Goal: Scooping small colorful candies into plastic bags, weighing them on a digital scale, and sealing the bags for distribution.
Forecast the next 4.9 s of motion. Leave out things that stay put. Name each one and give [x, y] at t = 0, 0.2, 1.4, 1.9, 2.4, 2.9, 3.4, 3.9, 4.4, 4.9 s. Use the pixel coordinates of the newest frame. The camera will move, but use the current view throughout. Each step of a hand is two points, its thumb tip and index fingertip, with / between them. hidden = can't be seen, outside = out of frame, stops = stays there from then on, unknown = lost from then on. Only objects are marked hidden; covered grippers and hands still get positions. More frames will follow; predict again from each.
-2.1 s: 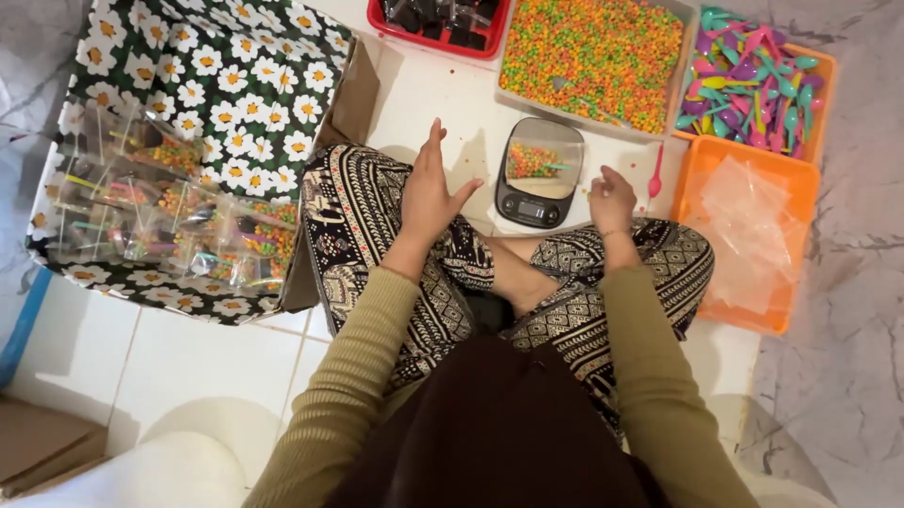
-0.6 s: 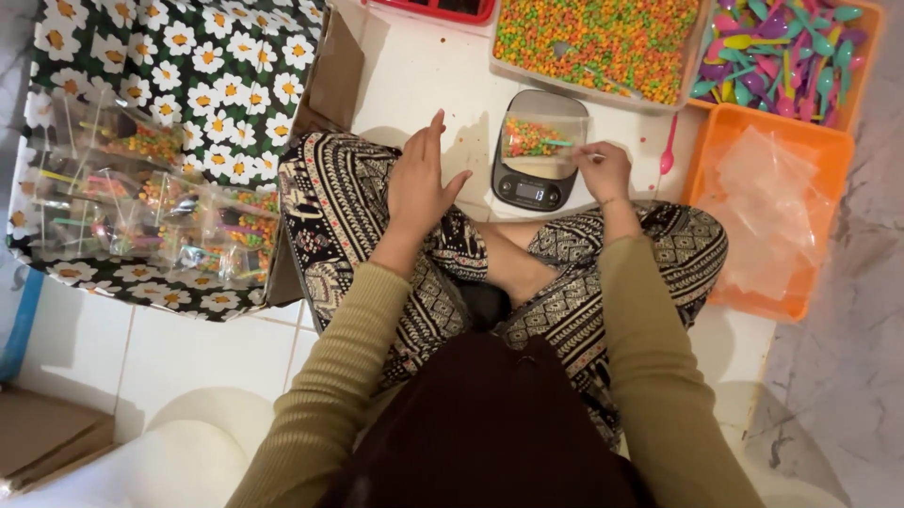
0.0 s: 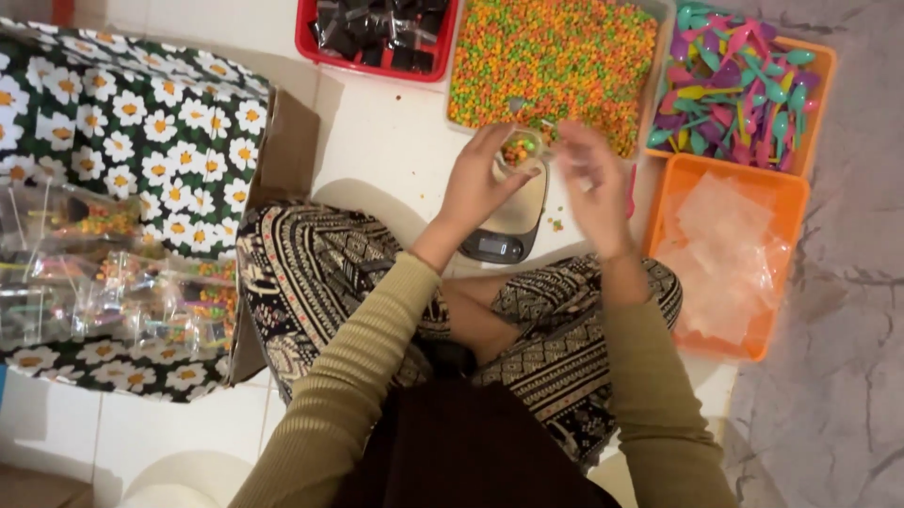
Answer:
clear candy bag with teal spoon: [520, 150] [511, 131] [518, 117] [513, 114] [475, 167] [472, 217] [486, 202] [481, 225] stops
metal spoon: [544, 117] [546, 127] [551, 126] [583, 119] [580, 117] [567, 101] stops
left hand: [531, 180]/[519, 124] [525, 166]/[504, 112] [516, 153]/[508, 104] [513, 155]/[496, 105] [508, 185]/[471, 134] [504, 228]/[471, 150] [392, 245]/[350, 201] [391, 243]/[357, 206] [390, 246]/[363, 211] [393, 240]/[367, 205]
right hand: [547, 156]/[555, 137] [578, 133]/[580, 127] [552, 109]/[550, 113] [651, 108]/[633, 123] [597, 124]/[597, 115] [506, 197]/[505, 195] [544, 196]/[551, 191] [598, 220]/[596, 202] [597, 231]/[585, 216] [572, 216]/[570, 206]

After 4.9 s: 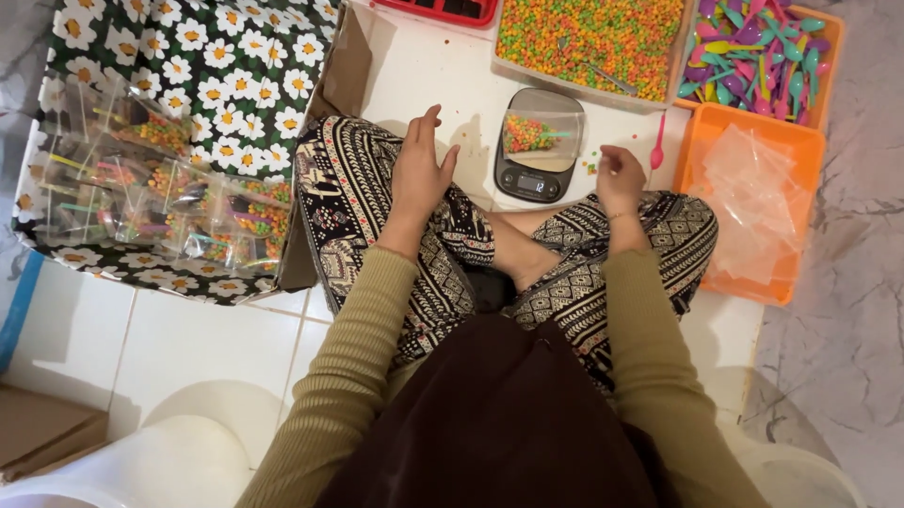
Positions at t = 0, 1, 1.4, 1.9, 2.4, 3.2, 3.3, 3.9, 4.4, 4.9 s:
clear candy bag with teal spoon: [538, 135] [446, 10] [425, 26] [421, 24] [462, 68] [518, 204] [522, 206] [534, 213] [537, 221] [525, 229]
small black wrapped packet: hidden hidden outside outside [453, 50] hidden hidden hidden hidden hidden
left hand: [455, 148]/[436, 108] [464, 17]/outside [440, 25]/outside [430, 29]/outside [479, 86]/[440, 2] [532, 189]/[535, 163] [528, 187]/[532, 167] [539, 192]/[548, 179] [543, 189]/[548, 178] [536, 201]/[542, 190]
right hand: [605, 158]/[603, 149] outside outside outside [459, 52]/[461, 46] [544, 203]/[564, 186] [552, 198]/[586, 172] [565, 200]/[575, 186] [561, 201]/[569, 188] [552, 201]/[561, 192]

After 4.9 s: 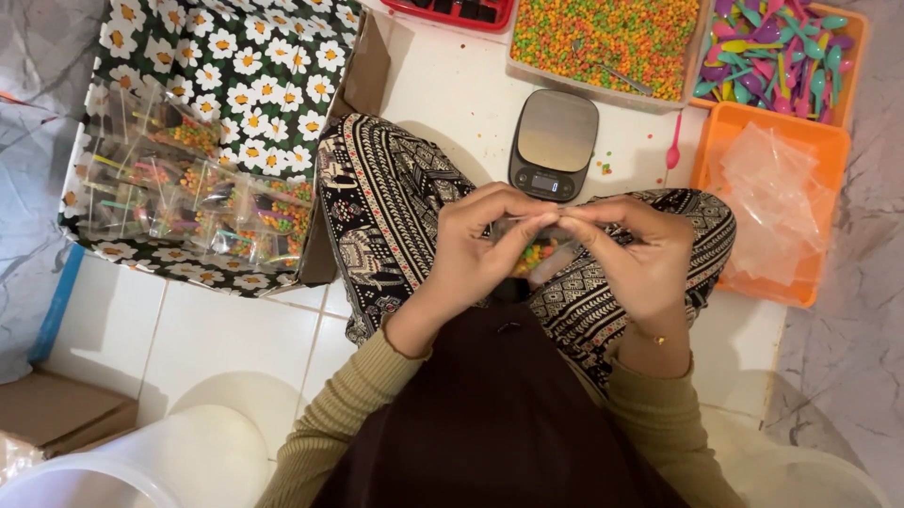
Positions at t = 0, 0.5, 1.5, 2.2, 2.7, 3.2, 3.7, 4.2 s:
clear candy bag with teal spoon: [538, 248] [526, 243] [183, 132] [194, 132] [205, 133] [215, 134] stops
left hand: [547, 221]/[553, 210] [522, 222]/[526, 213] [168, 116]/[164, 115] [161, 122]/[162, 117] [330, 86]/[328, 69] [511, 164]/[517, 150] [518, 167]/[519, 152] [590, 210]/[601, 195]
right hand: [564, 221]/[572, 212] [559, 217]/[562, 208] [616, 213]/[615, 193] [609, 215]/[606, 198] [623, 227]/[621, 213] [743, 208]/[753, 204] [731, 200]/[731, 201] [693, 197]/[711, 201]

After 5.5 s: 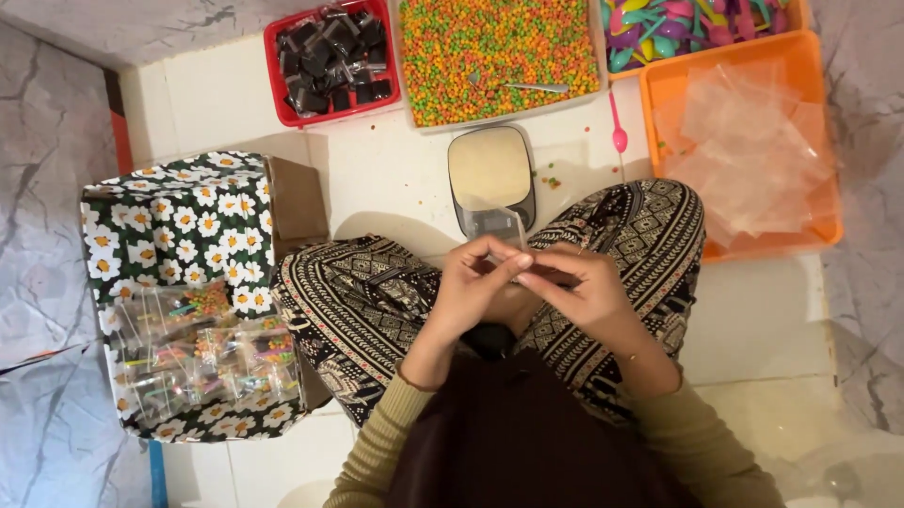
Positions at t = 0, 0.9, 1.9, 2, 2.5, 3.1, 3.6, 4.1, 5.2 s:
metal spoon: [524, 86] [524, 86] [524, 86] [524, 86] [524, 86] [524, 86] [538, 119] [498, 28] [492, 19]
clear candy bag with purple spoon: [497, 233] [520, 224] [564, 135] [561, 137] [535, 135] [491, 161] [407, 131] [401, 125] [442, 74]
small purple plastic spoon: hidden hidden hidden [649, 43] [714, 24] [492, 153] [407, 124] [404, 118] hidden
left hand: [529, 261]/[525, 255] [517, 257]/[507, 265] [588, 158]/[572, 102] [581, 160]/[563, 107] [556, 159]/[523, 109] [514, 179]/[487, 130] [437, 138]/[393, 104] [428, 131]/[388, 101] [454, 76]/[426, 47]
right hand: [525, 278]/[518, 255] [551, 240]/[554, 238] [623, 66]/[640, 54] [628, 64]/[642, 47] [688, 22]/[692, 18] [501, 148]/[499, 145] [560, 125]/[569, 120] [528, 0]/[521, 13] outside

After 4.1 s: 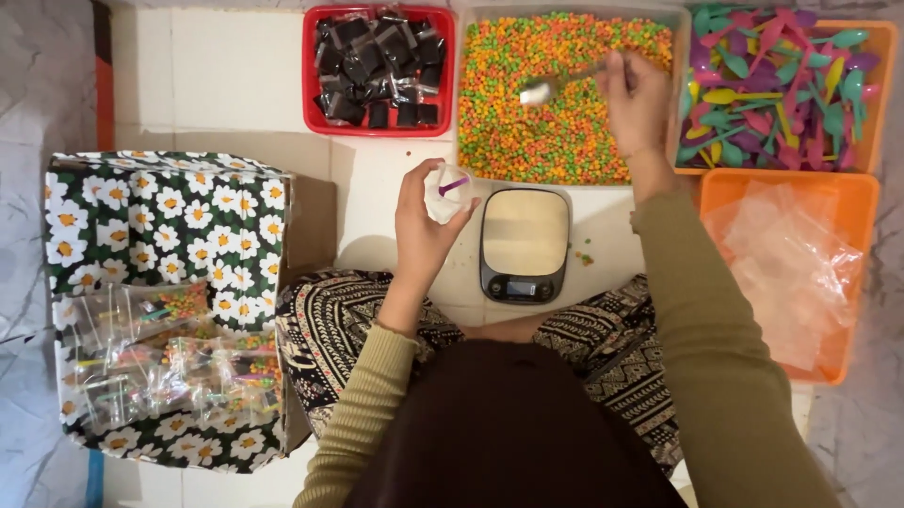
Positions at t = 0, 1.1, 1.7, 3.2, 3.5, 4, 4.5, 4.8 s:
metal spoon: [568, 80] [576, 94] [567, 143] [580, 116] [574, 125] [562, 98] [584, 144] [579, 149]
clear candy bag with purple spoon: [448, 192] [501, 133] [482, 131] [493, 120] [485, 122] [494, 133] [488, 128] [483, 130]
small purple plastic spoon: [452, 185] hidden [482, 131] hidden hidden hidden hidden hidden
left hand: [476, 202]/[439, 164] [514, 137]/[490, 101] [496, 145]/[481, 117] [517, 139]/[496, 96] [512, 144]/[478, 99] [525, 150]/[489, 103] [511, 136]/[489, 116] [512, 148]/[474, 106]
right hand: [611, 60]/[599, 70] [636, 65]/[620, 69] [600, 129]/[588, 146] [611, 111]/[600, 115] [630, 118]/[615, 120] [615, 77]/[600, 86] [617, 133]/[605, 146] [636, 143]/[621, 142]

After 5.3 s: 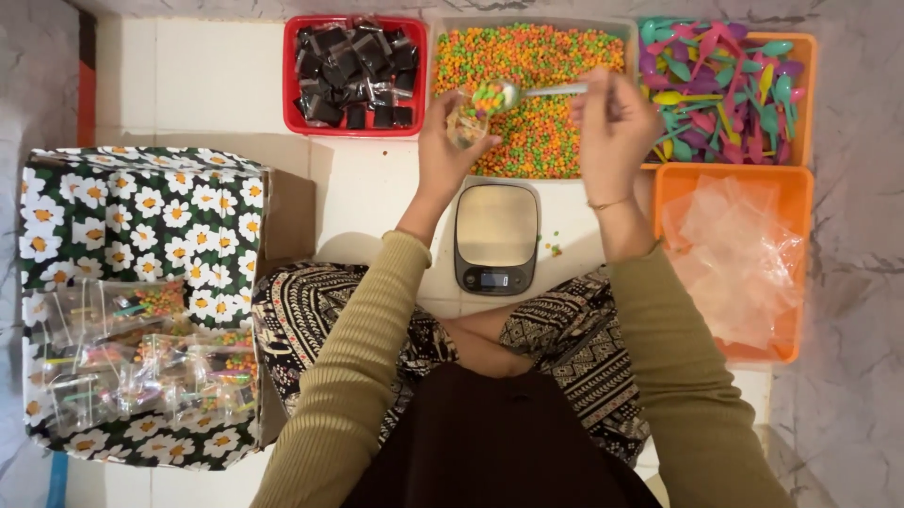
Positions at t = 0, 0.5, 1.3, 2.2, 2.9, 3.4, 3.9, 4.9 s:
metal spoon: [537, 92] [567, 125] [537, 136] stops
clear candy bag with purple spoon: [468, 123] [463, 124] [471, 244] [480, 259] [479, 227] [479, 227] [479, 227] [463, 199]
small purple plastic spoon: hidden hidden [484, 227] [514, 235] hidden hidden hidden hidden
left hand: [496, 142]/[459, 95] [489, 135]/[460, 108] [492, 258]/[459, 224] [431, 284]/[431, 253] [404, 276]/[389, 251] [413, 275]/[397, 250] [418, 277]/[403, 252] [460, 263]/[422, 205]
right hand: [597, 80]/[581, 79] [630, 130]/[613, 131] [493, 258]/[500, 263] [535, 260]/[539, 252] [546, 213]/[555, 200] [672, 249]/[670, 237] [664, 252]/[661, 238] [491, 198]/[498, 193]

